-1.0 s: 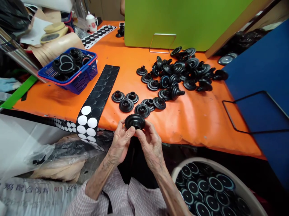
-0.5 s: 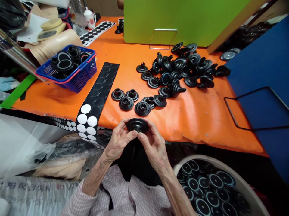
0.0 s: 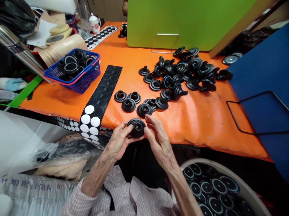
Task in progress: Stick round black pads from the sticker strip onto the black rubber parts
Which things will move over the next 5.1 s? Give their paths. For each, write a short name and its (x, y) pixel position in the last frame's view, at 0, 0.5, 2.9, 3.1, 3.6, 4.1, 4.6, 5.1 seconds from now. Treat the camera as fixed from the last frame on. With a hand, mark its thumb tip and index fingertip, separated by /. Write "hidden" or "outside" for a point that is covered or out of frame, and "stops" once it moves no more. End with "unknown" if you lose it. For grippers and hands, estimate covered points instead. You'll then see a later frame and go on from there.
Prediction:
black pad sticker strip: (98, 101) (98, 101) (98, 112) (98, 115) (98, 117) (101, 112) (103, 106) (103, 106)
black rubber part: (136, 128) (136, 129) (131, 111) (131, 111) (131, 111) (131, 111) (131, 111) (126, 109)
round black pad: hidden hidden (96, 120) (96, 120) (98, 130) (110, 124) (128, 130) (146, 125)
left hand: (135, 125)/(136, 123) (137, 126)/(135, 126) (91, 117)/(88, 117) (93, 123)/(90, 125) (98, 131)/(99, 130) unknown
right hand: (145, 128)/(142, 117) (136, 132)/(137, 125) (97, 141)/(96, 142) (95, 147)/(94, 149) (103, 132)/(104, 125) (119, 125)/(115, 126) (132, 128)/(131, 130) (149, 128)/(145, 126)

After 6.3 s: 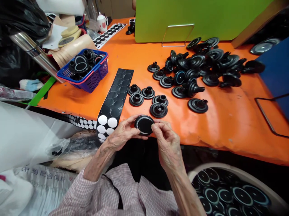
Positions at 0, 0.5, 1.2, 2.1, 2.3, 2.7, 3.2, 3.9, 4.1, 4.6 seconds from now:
black rubber part: (144, 125) (144, 125) (141, 124) (144, 107) stops
black rubber part: (136, 99) (136, 99) (136, 99) (136, 99) (136, 99) (136, 99) (136, 99) (127, 103) (134, 113) (136, 121)
round black pad: hidden hidden hidden (106, 112) (106, 113) (116, 107) (133, 116) (142, 125) (144, 123) (137, 122)
left hand: (146, 131)/(147, 117) (145, 128)/(146, 119) (140, 123)/(141, 117) (105, 117)/(103, 117) (104, 117)/(105, 118) (101, 115)/(100, 114) (124, 110)/(126, 106) (123, 97)/(127, 100) (128, 109)/(132, 111) (133, 125)/(137, 115)
right hand: (153, 124)/(151, 130) (152, 125)/(151, 129) (146, 125)/(148, 124) (113, 120)/(111, 113) (107, 117)/(109, 110) (118, 109)/(114, 112) (137, 115)/(136, 120) (149, 124)/(150, 118) (150, 122)/(151, 127) (146, 121)/(144, 126)

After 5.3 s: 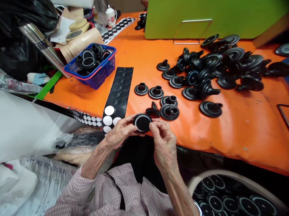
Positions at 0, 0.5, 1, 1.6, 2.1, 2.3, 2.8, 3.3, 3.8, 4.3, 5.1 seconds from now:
black pad sticker strip: (117, 101) (117, 101) (117, 101) (118, 106) (117, 105) (116, 107) (118, 102) stops
black rubber part: (142, 123) (141, 123) (134, 122) (133, 94) stops
black rubber part: (141, 89) (141, 89) (141, 89) (141, 89) (141, 89) (141, 89) (141, 89) (147, 74) (142, 120) (144, 125) (143, 125)
round black pad: (143, 124) (141, 124) (134, 123) hidden hidden hidden hidden hidden hidden hidden hidden
round black pad: hidden hidden hidden (125, 116) (125, 114) (132, 109) (144, 117) (158, 124) (153, 127) (144, 125) (143, 126)
left hand: (141, 127)/(146, 116) (142, 123)/(143, 117) (130, 117)/(131, 113) (116, 110)/(112, 112) (115, 109)/(115, 106) (112, 108)/(107, 109) (137, 105)/(135, 106) (149, 72)/(145, 73) (143, 121)/(145, 115) (143, 131)/(147, 118) (143, 126)/(145, 120)
right hand: (151, 122)/(148, 127) (150, 124)/(149, 127) (140, 118)/(142, 121) (125, 119)/(124, 112) (127, 113)/(124, 115) (137, 109)/(132, 114) (149, 112)/(149, 116) (164, 125)/(162, 130) (162, 125)/(159, 129) (153, 125)/(150, 128) (150, 125)/(149, 129)

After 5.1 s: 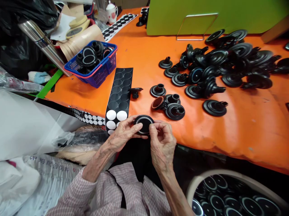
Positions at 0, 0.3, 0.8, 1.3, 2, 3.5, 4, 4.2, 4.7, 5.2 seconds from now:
black rubber part: (144, 124) (143, 124) (137, 123) (148, 85) stops
black rubber part: (158, 91) (158, 91) (158, 91) (158, 91) (158, 91) (144, 115) (147, 123) (147, 124) (146, 124) (142, 124)
round black pad: (144, 125) (143, 125) (137, 123) hidden hidden hidden hidden hidden hidden hidden
round black pad: hidden hidden hidden (114, 108) (122, 107) (158, 124) (148, 124) (149, 124) (146, 125) (142, 124)
left hand: (144, 125)/(147, 119) (144, 123)/(145, 117) (129, 117)/(130, 112) (113, 111)/(111, 111) (110, 106)/(108, 108) (147, 117)/(148, 109) (150, 130)/(151, 114) (150, 130)/(152, 114) (147, 123)/(148, 116) (142, 121)/(142, 115)
right hand: (152, 124)/(151, 128) (151, 126)/(150, 129) (141, 119)/(144, 122) (124, 114)/(123, 108) (129, 107)/(122, 109) (169, 125)/(167, 130) (158, 124)/(156, 128) (158, 124)/(155, 128) (155, 124)/(154, 127) (148, 124)/(149, 123)

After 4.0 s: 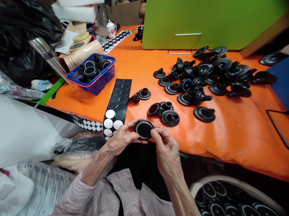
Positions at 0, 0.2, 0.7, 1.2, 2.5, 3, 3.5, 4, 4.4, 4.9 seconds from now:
black rubber part: (144, 129) (144, 130) (142, 130) (139, 129) (159, 91) stops
black rubber part: (166, 107) (166, 107) (166, 107) (166, 107) (166, 107) (166, 107) (171, 102) (145, 106) (146, 127) (147, 130)
round black pad: hidden hidden hidden hidden (130, 115) (151, 125) (188, 137) (164, 132) (155, 131) (148, 131)
left hand: (145, 135)/(147, 121) (145, 135)/(147, 121) (143, 129)/(144, 123) (138, 127)/(139, 121) (114, 111)/(113, 109) (148, 121)/(146, 122) (172, 100)/(175, 98) (148, 102)/(149, 102) (148, 133)/(150, 120) (149, 136)/(151, 123)
right hand: (152, 129)/(150, 134) (152, 129)/(150, 133) (150, 130)/(149, 133) (143, 130)/(145, 129) (135, 115)/(131, 118) (152, 126)/(151, 126) (196, 143)/(189, 141) (175, 134)/(173, 130) (163, 131)/(161, 133) (156, 131)/(153, 134)

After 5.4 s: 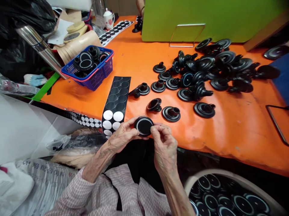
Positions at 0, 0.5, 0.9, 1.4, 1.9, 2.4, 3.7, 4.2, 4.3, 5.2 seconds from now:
black rubber part: (144, 126) (142, 126) (139, 126) (153, 91) stops
black rubber part: (171, 113) (171, 113) (171, 113) (171, 113) (171, 113) (171, 113) (175, 121) (164, 127) (164, 129) (161, 130)
round black pad: hidden hidden hidden (111, 109) (114, 109) (125, 104) (197, 140) (174, 137) (172, 135) (161, 131)
left hand: (145, 132)/(149, 118) (144, 125)/(146, 118) (140, 124)/(142, 118) (110, 110)/(106, 107) (110, 112)/(112, 111) (107, 107)/(105, 108) (181, 112)/(175, 113) (166, 126)/(165, 119) (165, 129)/(165, 121) (161, 134)/(163, 122)
right hand: (153, 126)/(151, 130) (150, 127)/(149, 131) (144, 125)/(146, 125) (142, 102)/(142, 103) (111, 111)/(112, 107) (127, 104)/(123, 107) (215, 146)/(205, 144) (189, 138)/(184, 141) (186, 135)/(182, 138) (173, 131)/(169, 136)

